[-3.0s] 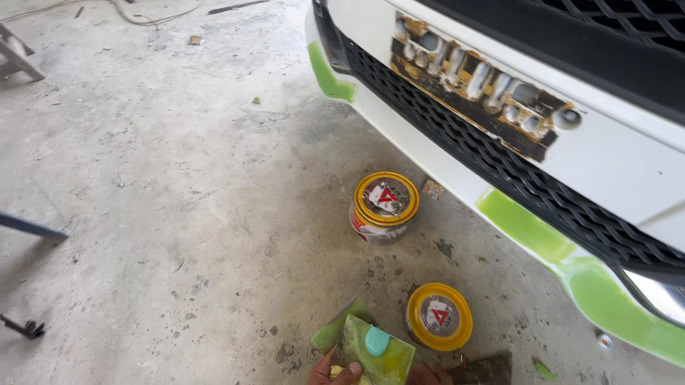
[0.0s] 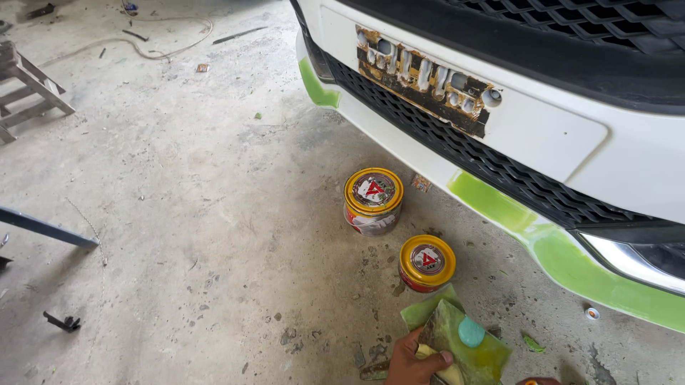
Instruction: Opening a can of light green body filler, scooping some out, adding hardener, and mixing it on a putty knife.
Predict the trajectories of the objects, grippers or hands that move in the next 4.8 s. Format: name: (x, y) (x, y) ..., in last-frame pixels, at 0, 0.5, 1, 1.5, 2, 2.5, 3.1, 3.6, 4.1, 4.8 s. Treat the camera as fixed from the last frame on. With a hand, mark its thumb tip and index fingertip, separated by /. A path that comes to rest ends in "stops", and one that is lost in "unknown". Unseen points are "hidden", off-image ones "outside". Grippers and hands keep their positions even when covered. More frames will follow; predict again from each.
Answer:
wide putty knife with filler blob: (467, 346) (473, 346) (495, 356) (499, 347) (501, 352) (495, 337) outside (498, 358) outside (510, 378)
metal putty scraper with wooden grip: (425, 309) (437, 313) (452, 317) (469, 316) (477, 324) (465, 308) (507, 343) (555, 384) outside (577, 366)
white hardener tube with yellow stripe: hidden hidden outside (550, 383) (542, 383) (546, 381) outside stops
left hand: (452, 353)/(444, 323) (466, 358)/(456, 333) (481, 372)/(476, 356) (492, 363)/(492, 341) (493, 366)/(493, 340) (487, 356)/(486, 329) outside (491, 381)/(479, 352) outside/(511, 372) outside/(494, 366)

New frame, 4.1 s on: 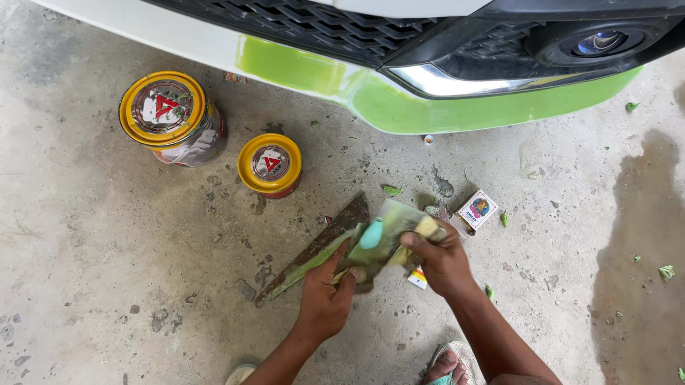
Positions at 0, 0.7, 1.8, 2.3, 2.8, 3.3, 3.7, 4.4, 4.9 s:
wide putty knife with filler blob: (364, 255) (356, 253) (340, 225) (350, 252) (357, 253) (339, 252) (370, 265) (360, 262) (347, 241)
metal putty scraper with wooden grip: (407, 230) (403, 213) (376, 248) (408, 238) (442, 227) (442, 222) (458, 185) (442, 245) (416, 232)
left hand: (360, 278)/(357, 245) (345, 276)/(341, 249) (345, 259)/(347, 247) (351, 271)/(351, 252) (347, 278)/(345, 255) (334, 272)/(331, 247) (356, 282)/(359, 263) (349, 282)/(349, 257) (348, 269)/(342, 248)
right hand: (405, 246)/(405, 245) (428, 228)/(409, 218) (404, 275)/(379, 247) (429, 258)/(413, 252) (445, 237)/(433, 228) (449, 233)/(437, 230) (469, 206)/(469, 193) (439, 255)/(427, 244) (423, 244)/(423, 238)

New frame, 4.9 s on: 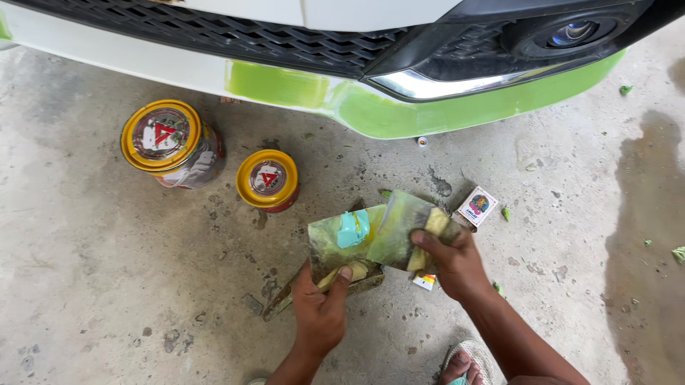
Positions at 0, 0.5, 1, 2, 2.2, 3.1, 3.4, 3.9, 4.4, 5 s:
wide putty knife with filler blob: (342, 246) (368, 262) (368, 270) (340, 239) (342, 236) (346, 244) (348, 237) (355, 252) (346, 245) (368, 253)
metal putty scraper with wooden grip: (410, 232) (406, 237) (402, 223) (391, 250) (389, 250) (427, 199) (406, 221) (411, 243) (433, 196) (409, 226)
left hand: (345, 274)/(338, 254) (370, 288)/(367, 251) (363, 290)/(362, 265) (346, 267)/(342, 248) (348, 269)/(344, 250) (342, 275)/(335, 253) (353, 268)/(350, 252) (361, 279)/(360, 258) (343, 275)/(336, 251) (366, 281)/(366, 256)
right hand: (417, 243)/(418, 237) (409, 251)/(403, 237) (423, 237)/(407, 237) (414, 264)/(382, 242) (412, 263)/(388, 245) (439, 219)/(430, 213) (412, 228)/(416, 235) (430, 262)/(411, 248) (439, 219)/(431, 212) (413, 245)/(410, 239)

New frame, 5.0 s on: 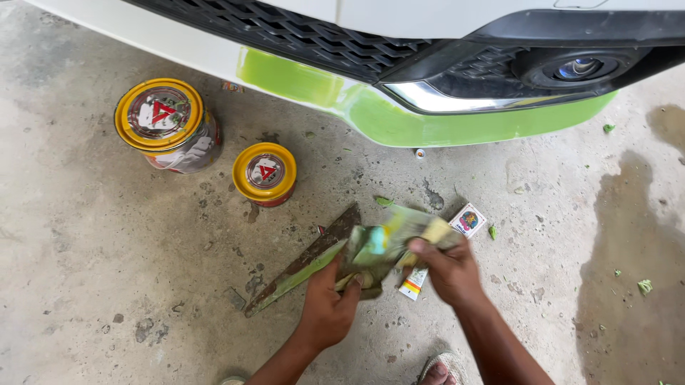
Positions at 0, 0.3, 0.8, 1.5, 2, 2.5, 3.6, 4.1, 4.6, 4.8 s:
wide putty knife with filler blob: (367, 257) (365, 269) (331, 229) (340, 239) (354, 261) (340, 241) (357, 265) (337, 231) stops
metal putty scraper with wooden grip: (412, 234) (403, 231) (366, 253) (386, 246) (410, 235) (405, 230) (400, 233) (371, 245) (369, 257) (371, 256)
left hand: (363, 284)/(364, 259) (358, 292)/(359, 270) (337, 264)/(341, 253) (339, 271)/(343, 260) (353, 288)/(353, 263) (340, 269)/(336, 249) (355, 289)/(355, 263) (338, 267)/(340, 248) (335, 270)/(331, 248) (334, 268)/(335, 252)
right hand: (415, 254)/(412, 247) (416, 248)/(408, 242) (391, 273)/(367, 252) (398, 264)/(375, 244) (432, 260)/(419, 250) (415, 240)/(421, 243) (416, 253)/(405, 249) (396, 273)/(371, 250) (403, 283)/(374, 254) (400, 279)/(374, 259)

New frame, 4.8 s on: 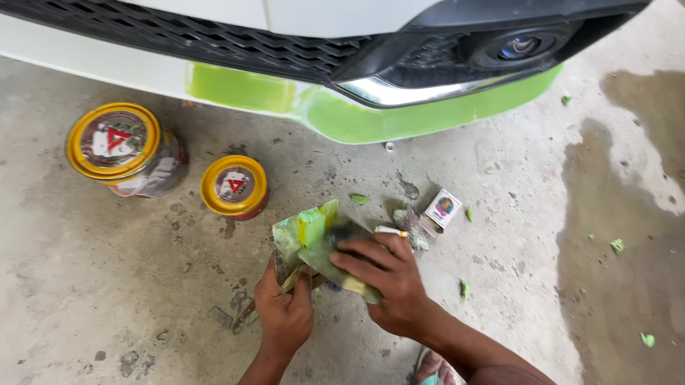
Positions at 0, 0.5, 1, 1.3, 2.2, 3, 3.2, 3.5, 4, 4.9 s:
wide putty knife with filler blob: (303, 238) (336, 269) (332, 269) (327, 270) (327, 272) (364, 265) (364, 274) (375, 294) (322, 257) (307, 295)
metal putty scraper with wooden grip: (339, 259) (371, 221) (408, 220) (396, 242) (395, 249) (425, 261) (412, 249) (397, 230) (397, 255) (372, 228)
left hand: (307, 275)/(307, 259) (327, 298)/(324, 273) (320, 293)/(317, 264) (317, 293)/(316, 270) (316, 294)/(317, 269) (343, 283)/(348, 250) (341, 292)/(356, 266) (354, 313)/(365, 296) (314, 285)/(308, 258) (315, 289)/(322, 300)
right hand: (372, 278)/(342, 261) (394, 230)/(376, 226) (413, 247)/(403, 223) (398, 255)/(388, 242) (396, 257)/(380, 249) (410, 247)/(392, 227) (398, 238)/(391, 217) (399, 216)/(395, 199) (388, 243)/(385, 225) (379, 234)/(388, 220)

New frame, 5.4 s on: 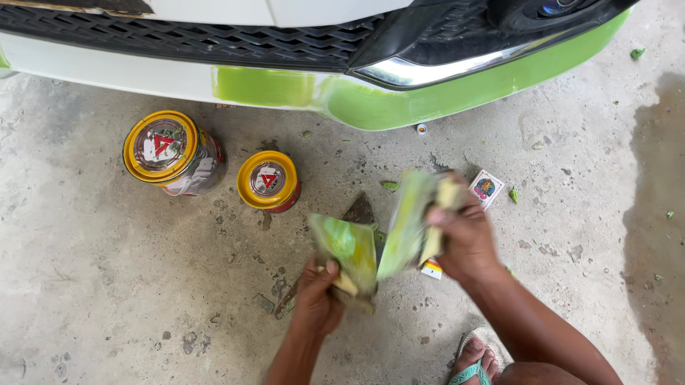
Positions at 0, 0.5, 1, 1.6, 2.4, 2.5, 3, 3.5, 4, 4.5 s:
wide putty knife with filler blob: (347, 255) (348, 237) (366, 253) (370, 265) (339, 233) (333, 224) (335, 231) (366, 262) (349, 242) (344, 251)
metal putty scraper with wooden grip: (417, 221) (407, 219) (385, 230) (390, 210) (376, 232) (361, 243) (370, 248) (393, 210) (398, 218) (384, 239)
left hand: (338, 272)/(342, 255) (352, 267)/(340, 238) (371, 278)/(368, 252) (361, 291)/(358, 267) (341, 266)/(346, 255) (336, 263)/(341, 251) (339, 264)/(345, 253) (359, 288)/(353, 261) (357, 272)/(351, 245) (358, 278)/(356, 257)
right hand: (426, 221)/(440, 195) (411, 225)/(419, 214) (391, 235)/(395, 220) (409, 223)/(394, 222) (386, 258)/(366, 239) (389, 261)/(363, 244) (406, 260)/(374, 245) (413, 217)/(398, 219) (402, 221)/(416, 237) (410, 253)/(396, 248)

